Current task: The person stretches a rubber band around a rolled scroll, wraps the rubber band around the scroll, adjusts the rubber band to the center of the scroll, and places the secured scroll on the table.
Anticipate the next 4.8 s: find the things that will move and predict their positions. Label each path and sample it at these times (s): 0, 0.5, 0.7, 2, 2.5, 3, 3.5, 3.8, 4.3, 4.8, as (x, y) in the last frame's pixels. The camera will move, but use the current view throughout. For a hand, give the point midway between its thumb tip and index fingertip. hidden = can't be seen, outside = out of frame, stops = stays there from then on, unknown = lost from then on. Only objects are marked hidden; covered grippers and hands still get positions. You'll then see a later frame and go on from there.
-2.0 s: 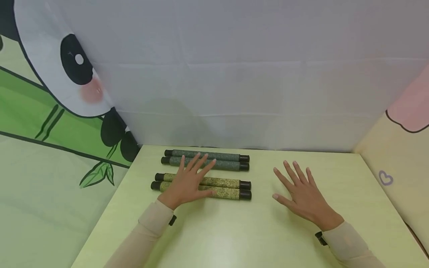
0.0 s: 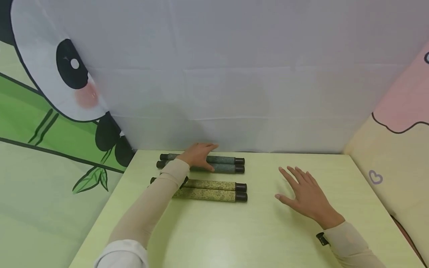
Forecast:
dark green rolled scroll: (201, 163) (201, 163) (201, 163) (201, 166) (208, 158) (219, 152) (233, 144) (247, 142) (261, 141) (270, 151)
left hand: (211, 158) (208, 161) (208, 162) (207, 167) (211, 159) (221, 152) (234, 145) (244, 141) (256, 138) (267, 142)
right hand: (271, 182) (271, 182) (272, 183) (273, 189) (278, 187) (281, 188) unknown

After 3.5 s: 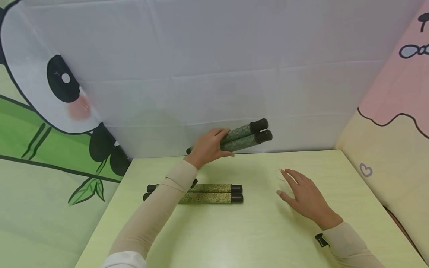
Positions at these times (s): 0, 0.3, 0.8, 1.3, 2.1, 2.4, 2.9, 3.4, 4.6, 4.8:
dark green rolled scroll: (225, 142) (237, 138) (250, 136) (259, 145) (263, 154) (264, 155) (267, 155) (268, 156) (267, 161) (263, 162)
left hand: (226, 143) (235, 139) (245, 134) (256, 137) (259, 144) (259, 144) (262, 147) (265, 150) (268, 171) (265, 170)

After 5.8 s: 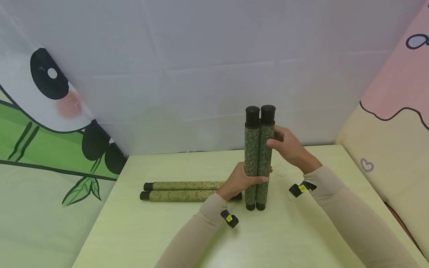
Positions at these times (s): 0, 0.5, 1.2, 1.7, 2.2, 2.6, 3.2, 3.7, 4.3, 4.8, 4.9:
white rubber band: (279, 170) (279, 170) (279, 170) (279, 169) (278, 169) (279, 159) (279, 148) (282, 148) (284, 144) stops
right hand: (254, 134) (266, 144) (274, 165) (275, 166) (274, 166) (273, 155) (274, 140) stops

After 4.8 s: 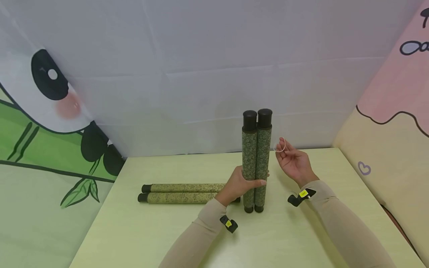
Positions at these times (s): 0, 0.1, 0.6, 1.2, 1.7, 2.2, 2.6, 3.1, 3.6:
white rubber band: (281, 145) (281, 145) (280, 154) (280, 150) (282, 153) (285, 150) (288, 133) (286, 117) (268, 117)
right hand: (275, 143) (276, 143) (278, 144) (277, 141) (274, 140) (270, 138) (270, 128) (267, 115) (252, 118)

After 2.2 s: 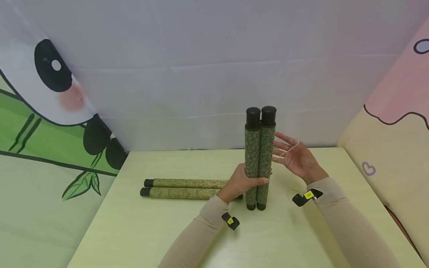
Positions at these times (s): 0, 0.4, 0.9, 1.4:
white rubber band: (290, 148) (293, 131) (292, 114) (273, 114)
right hand: (274, 135) (275, 126) (273, 112) (257, 114)

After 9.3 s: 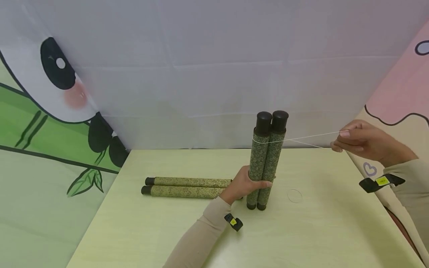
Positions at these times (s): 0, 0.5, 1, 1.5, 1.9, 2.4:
white rubber band: hidden (297, 138) (297, 136) (303, 131) (302, 130) (300, 138)

